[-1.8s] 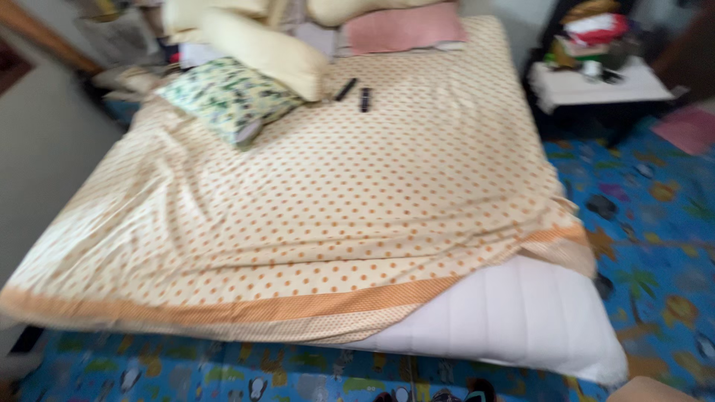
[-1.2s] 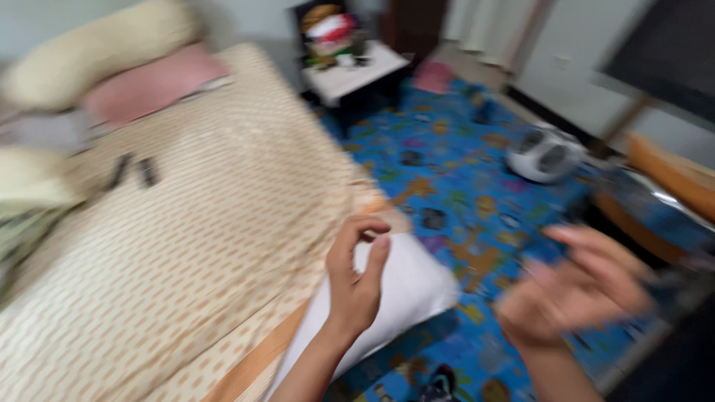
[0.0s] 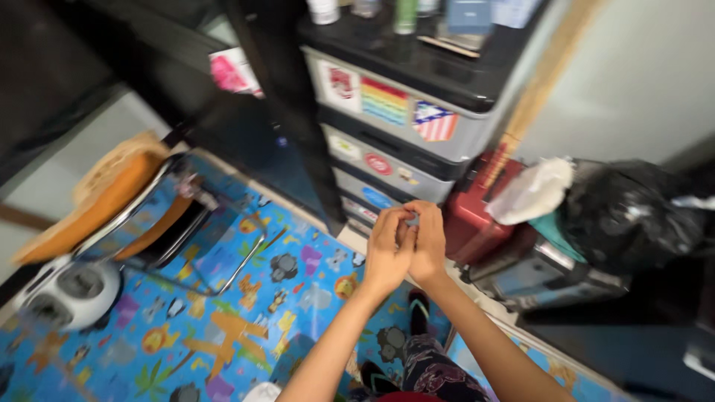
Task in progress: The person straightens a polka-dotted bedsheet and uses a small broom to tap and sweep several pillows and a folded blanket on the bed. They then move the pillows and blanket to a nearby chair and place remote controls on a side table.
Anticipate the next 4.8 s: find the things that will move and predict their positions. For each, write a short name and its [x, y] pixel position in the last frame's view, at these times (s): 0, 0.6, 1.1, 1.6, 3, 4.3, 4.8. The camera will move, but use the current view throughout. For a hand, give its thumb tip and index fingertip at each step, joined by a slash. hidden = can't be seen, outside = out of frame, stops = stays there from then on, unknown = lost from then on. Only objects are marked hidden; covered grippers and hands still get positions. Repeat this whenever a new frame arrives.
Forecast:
small straw stick broom: [547, 73] [547, 73] [565, 107] [605, 109] outside outside outside
left hand: [411, 229]/[408, 216] [505, 208]/[499, 195] [518, 206]/[512, 194] [512, 212]/[506, 199] outside outside outside
right hand: [403, 226]/[410, 207] [500, 195]/[509, 181] [526, 169]/[534, 151] [568, 158]/[561, 146] outside outside outside

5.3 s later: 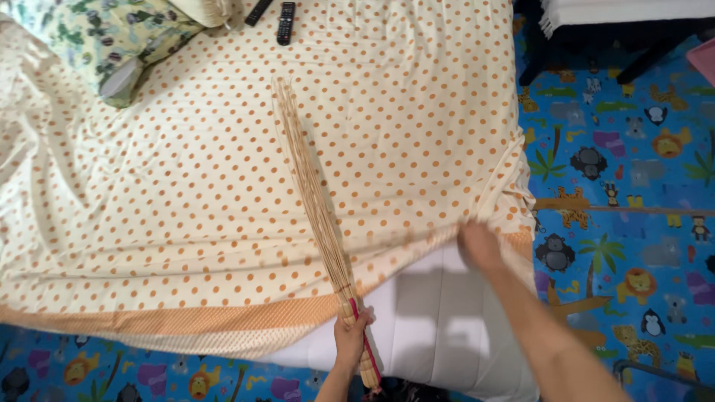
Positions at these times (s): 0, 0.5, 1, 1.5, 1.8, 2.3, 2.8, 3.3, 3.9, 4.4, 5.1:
small straw stick broom: [325, 232] [250, 241] [306, 318] [325, 323] [365, 311] [525, 285] [570, 224] [560, 131] [545, 48] outside outside
cream bedsheet with orange polka dots: [257, 173] [292, 198] [238, 228] [250, 226] [264, 230] [293, 145] stops
left hand: [367, 310]/[365, 311] [339, 351]/[330, 344] outside outside outside [596, 378]/[586, 379] [642, 288]/[635, 293] [633, 172]/[627, 180] [616, 57]/[612, 67] outside outside
right hand: [460, 233]/[458, 227] [487, 390]/[492, 383] outside outside outside [579, 391]/[569, 395] [624, 333]/[607, 295] [621, 219]/[604, 190] [620, 98]/[600, 80] [591, 19]/[574, 4] outside

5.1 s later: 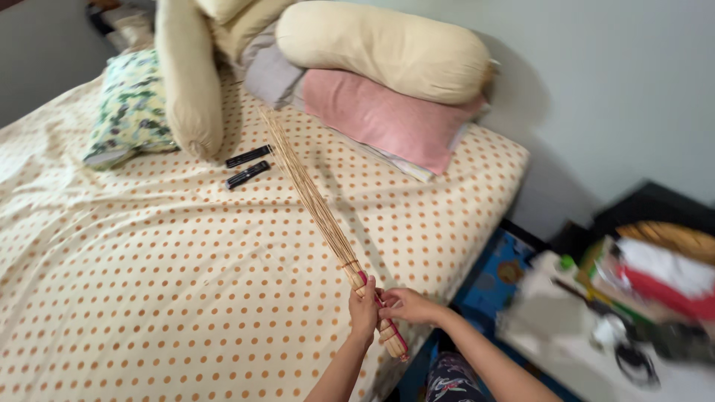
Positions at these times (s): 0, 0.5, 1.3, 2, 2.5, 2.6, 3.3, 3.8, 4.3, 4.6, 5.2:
small straw stick broom: [334, 234] [339, 194] [335, 202] [354, 191] [354, 191] [354, 191] [354, 191] [354, 191] [337, 175] [324, 186] [207, 283]
plump cream bolster pillow: [382, 50] [382, 50] [386, 76] [339, 54] [269, 171] [264, 212] [172, 385] [186, 393] outside outside outside
left hand: [371, 276]/[376, 287] [381, 205]/[384, 212] [376, 226]/[365, 236] [369, 233]/[363, 236] [281, 308]/[290, 284] [233, 354]/[243, 296] outside [313, 377]/outside outside/[335, 389] outside outside
right hand: [382, 313]/[379, 299] [439, 153]/[440, 149] [458, 92]/[475, 93] [371, 49]/[365, 45] [175, 129]/[175, 125] [143, 155]/[147, 149] [284, 399]/[283, 387] [338, 316]/[333, 311] [379, 233]/[380, 210] [372, 244]/[375, 238] [262, 292]/[268, 286]

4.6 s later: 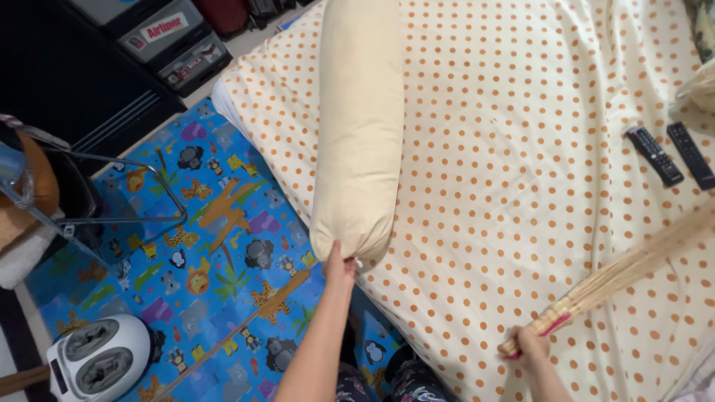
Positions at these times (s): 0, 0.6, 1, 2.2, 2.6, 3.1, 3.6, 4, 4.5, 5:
small straw stick broom: [620, 275] [481, 130] [517, 128] [256, 223] [547, 29] [299, 194] [444, 180] [603, 61] outside [324, 156]
plump cream bolster pillow: [360, 128] [330, 112] [331, 111] [331, 118] [335, 117] [337, 118] [329, 120] [329, 102] [325, 122] [319, 124]
left hand: [336, 238]/[340, 243] [289, 226]/[290, 227] [290, 223]/[297, 228] [295, 239]/[297, 245] [300, 238]/[301, 245] [311, 241]/[308, 244] [311, 231]/[311, 236] [305, 194]/[315, 189] [291, 244]/[299, 243] [288, 243]/[299, 246]
right hand: [511, 328]/[521, 332] [460, 197]/[467, 201] [414, 173]/[436, 163] [354, 277]/[351, 252] [427, 123]/[455, 111] [373, 286]/[374, 255] [411, 281]/[421, 268] [491, 167]/[512, 161] [507, 83]/[547, 49] [363, 233]/[364, 201]

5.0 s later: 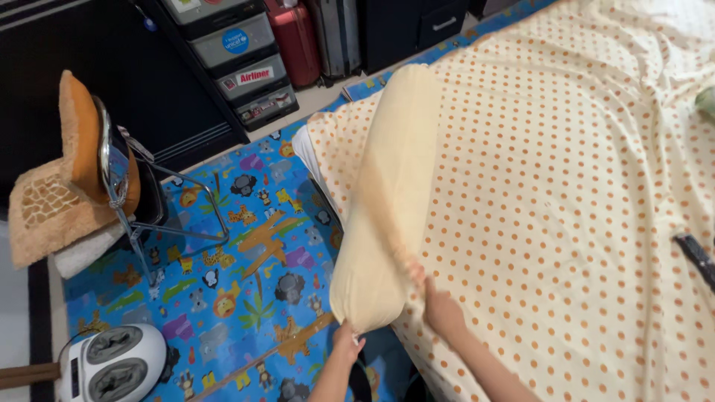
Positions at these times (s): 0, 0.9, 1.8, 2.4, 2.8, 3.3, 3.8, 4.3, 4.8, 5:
small straw stick broom: [391, 229] [389, 242] [384, 228] [588, 155] [308, 238] [467, 165] [398, 183] [358, 214] [446, 169] [388, 206]
plump cream bolster pillow: [389, 199] [379, 197] [368, 196] [372, 195] [370, 189] [369, 189] [365, 186] [368, 184] [364, 190] [363, 193]
left hand: [346, 310]/[354, 314] [343, 304]/[343, 311] [361, 317]/[328, 313] [363, 313]/[319, 311] [354, 306]/[318, 305] [358, 305]/[311, 299] [356, 301]/[309, 300] [358, 299]/[316, 307] [353, 298]/[316, 316] [352, 297]/[319, 318]
right hand: [429, 311]/[432, 279] [423, 346]/[432, 319] [404, 343]/[417, 314] [511, 247]/[537, 242] [385, 323]/[385, 296] [425, 249]/[437, 239] [443, 280]/[451, 272] [425, 309]/[424, 279] [449, 252]/[461, 229] [438, 305]/[440, 274]

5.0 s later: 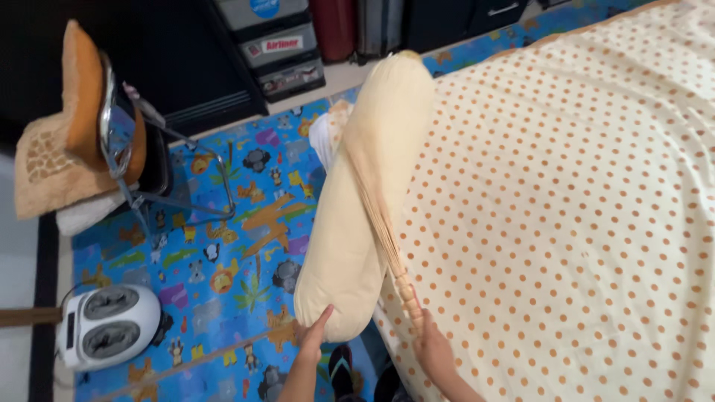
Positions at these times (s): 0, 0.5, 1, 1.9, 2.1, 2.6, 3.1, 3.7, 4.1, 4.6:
small straw stick broom: [384, 234] [489, 205] [472, 199] [472, 199] [472, 199] hidden hidden hidden hidden hidden
plump cream bolster pillow: [365, 195] [374, 185] [403, 189] [370, 248] [321, 262] [155, 248] [2, 149] outside outside [20, 73]
left hand: [332, 306]/[296, 316] [343, 307]/[299, 311] [371, 321]/[339, 311] [321, 312]/[340, 311] [301, 287]/[321, 278] [166, 267]/[206, 258] [24, 184]/[69, 178] outside outside [66, 126]/[52, 120]
right hand: [417, 335]/[427, 304] [462, 289]/[484, 279] [374, 258]/[424, 246] [366, 249]/[391, 239] [321, 268]/[347, 258] [149, 248]/[166, 226] outside outside outside [61, 108]/[91, 104]

